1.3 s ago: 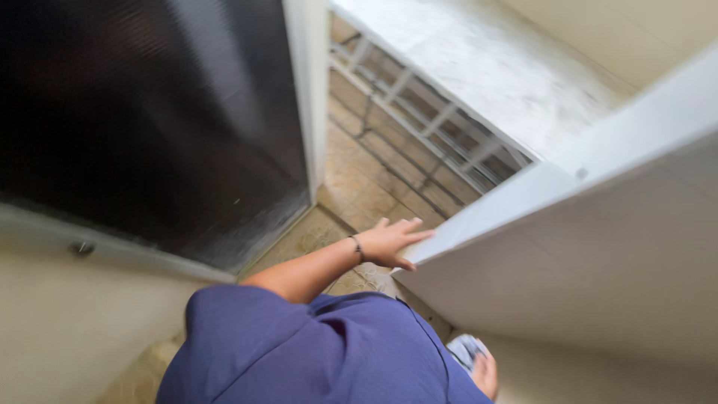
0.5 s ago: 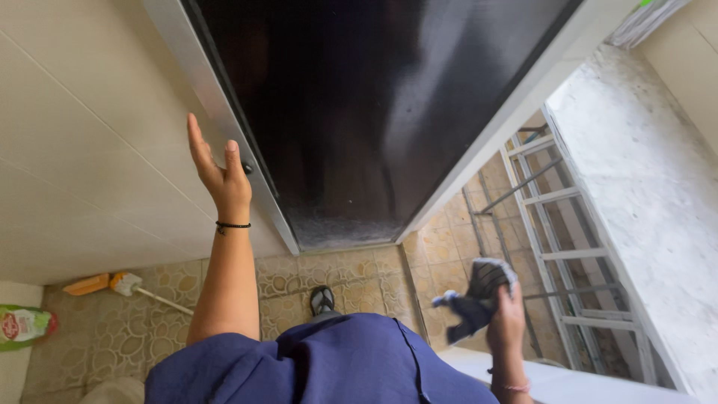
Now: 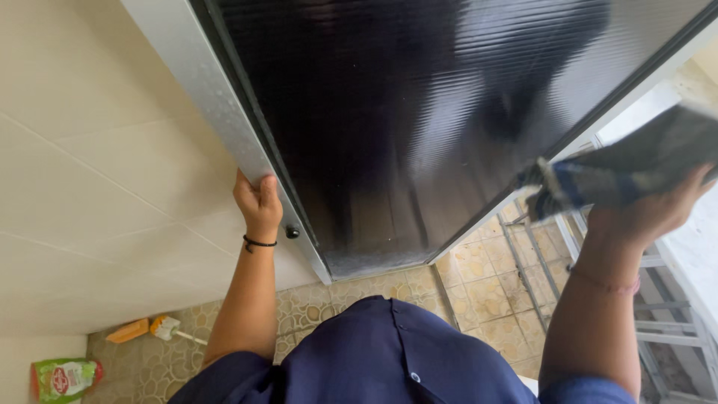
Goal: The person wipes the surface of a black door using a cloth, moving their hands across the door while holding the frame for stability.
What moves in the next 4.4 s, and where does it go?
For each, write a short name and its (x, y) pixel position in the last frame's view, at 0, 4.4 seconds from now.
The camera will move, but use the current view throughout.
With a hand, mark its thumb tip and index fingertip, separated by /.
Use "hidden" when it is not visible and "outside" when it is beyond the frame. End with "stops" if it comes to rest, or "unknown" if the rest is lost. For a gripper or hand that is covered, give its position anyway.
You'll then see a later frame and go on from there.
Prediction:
blue and white striped cloth: (617, 166) (598, 26)
black door with aluminium frame: (398, 118) (351, 93)
left hand: (270, 176)/(262, 153) (256, 167)/(254, 149)
right hand: (702, 167)/(689, 137) outside

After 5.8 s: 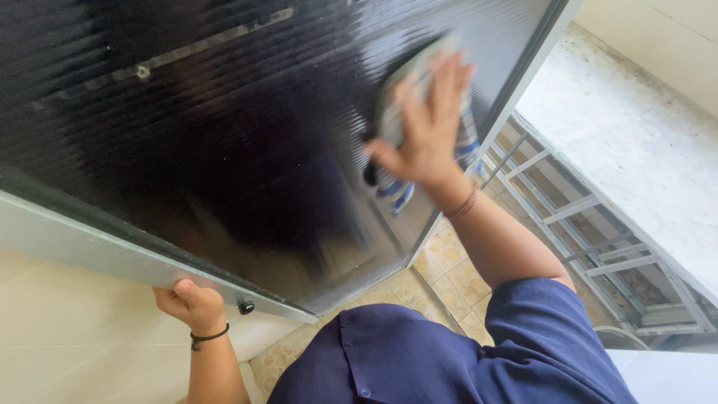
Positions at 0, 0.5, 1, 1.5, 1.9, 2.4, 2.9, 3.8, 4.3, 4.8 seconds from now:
blue and white striped cloth: (417, 118) (460, 84) (457, 85) (406, 112) (443, 96) (475, 81) (452, 94) (475, 89) (461, 197) (477, 226)
black door with aluminium frame: (286, 146) (286, 147) (284, 147) (287, 147) (283, 148) (285, 148) (284, 151) (328, 147) (392, 124) (491, 107)
left hand: (181, 285)/(180, 258) (183, 285)/(179, 258) (184, 289)/(184, 263) (182, 288)/(182, 262) (183, 287)/(182, 260) (183, 287)/(183, 261) (186, 288)/(185, 259) (192, 288)/(177, 263) (197, 276)/(191, 274) (277, 271)/(219, 294)
right hand: (370, 149)/(402, 78) (457, 28)/outside (437, 62)/outside (353, 153)/(356, 89) (419, 84)/(483, 14) (472, 53)/outside (416, 98)/(457, 19) (465, 78)/(497, 21) (469, 183)/(461, 171) (473, 208)/(457, 200)

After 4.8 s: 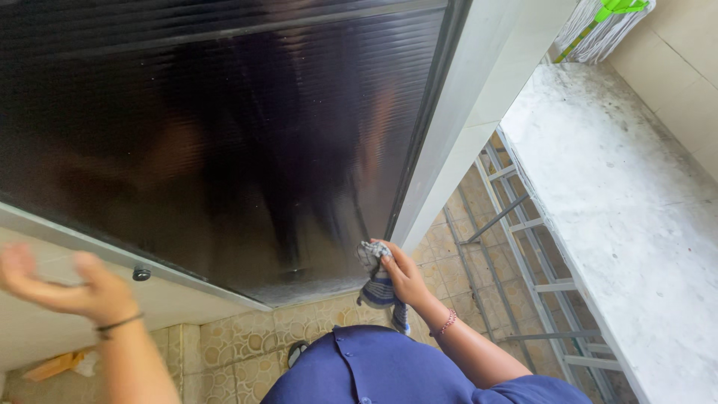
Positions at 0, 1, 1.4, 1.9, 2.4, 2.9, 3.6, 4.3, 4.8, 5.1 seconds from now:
blue and white striped cloth: (380, 281) (157, 119) (314, 141) (316, 135) (267, 114) (208, 88) (104, 100) (109, 111) (205, 155) (74, 141)
left hand: (86, 255)/(10, 258) (199, 60)/outside (371, 129)/(410, 98) (369, 130)/(407, 97) unknown
right hand: (382, 259)/(372, 245) (397, 165)/(438, 126) (398, 157)/(444, 129) (399, 160)/(440, 133) (402, 166)/(438, 136) stops

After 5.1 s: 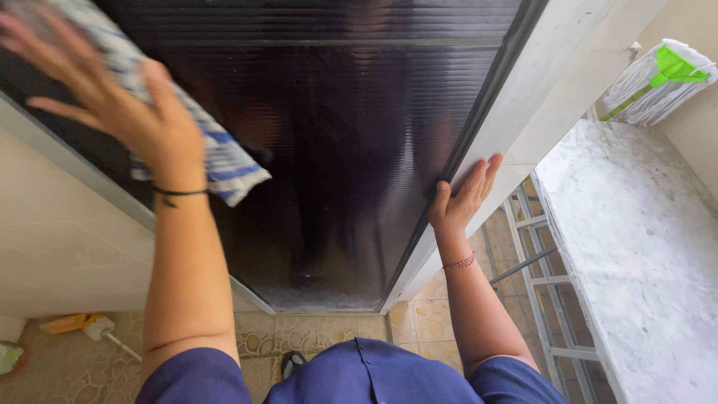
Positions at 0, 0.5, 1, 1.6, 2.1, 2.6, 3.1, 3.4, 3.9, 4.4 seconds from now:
blue and white striped cloth: (163, 107) (168, 103) (293, 150) (319, 166) (287, 100) (202, 93) (212, 107) (239, 123) (123, 113) (185, 159)
left hand: (155, 75)/(71, 28) (165, 62)/(102, 16) (328, 149)/(327, 111) (348, 168)/(349, 131) (309, 98)/(276, 44) (210, 38)/outside (230, 85)/(177, 33) (258, 117)/(212, 65) (122, 78)/(40, 26) (198, 158)/(194, 117)

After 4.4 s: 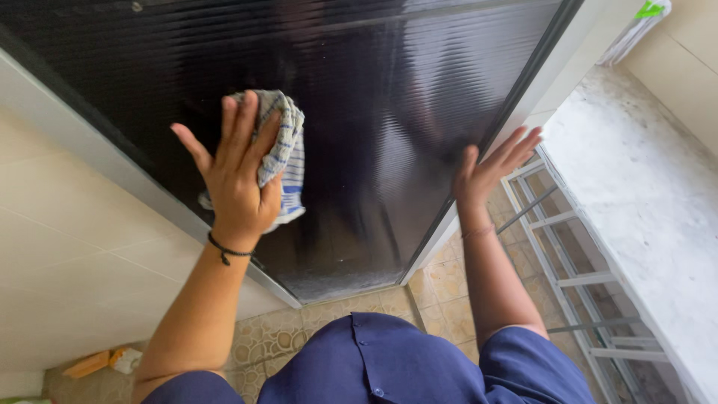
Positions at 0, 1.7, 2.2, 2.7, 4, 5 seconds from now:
blue and white striped cloth: (273, 157) (253, 125) (373, 68) (426, 63) (396, 63) (231, 94)
black door with aluminium frame: (320, 129) (329, 139) (309, 132) (308, 127) (301, 125) (307, 135)
left hand: (281, 155)/(280, 113) (117, 190)/(136, 170) (118, 189)/(135, 169) (113, 189)/(131, 171) (114, 193)/(130, 175) (118, 192)/(132, 176)
right hand: (467, 152)/(515, 130) (170, 162)/(100, 126) (282, 30)/outside outside outside (213, 97)/(147, 62)

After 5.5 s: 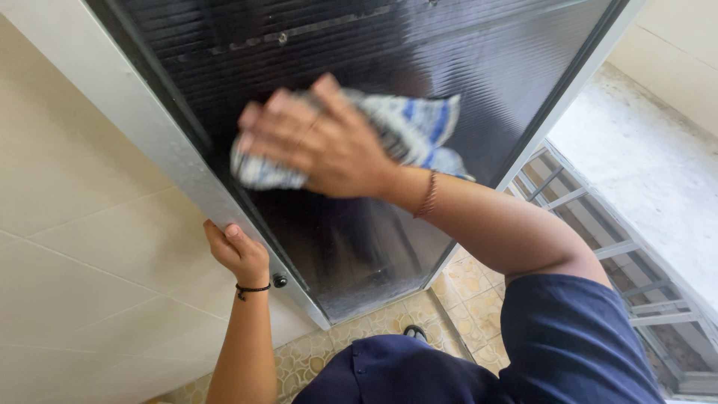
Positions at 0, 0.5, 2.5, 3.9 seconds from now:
blue and white striped cloth: (353, 137) hidden hidden (501, 64)
black door with aluminium frame: (348, 151) (342, 148) (338, 149) (335, 142)

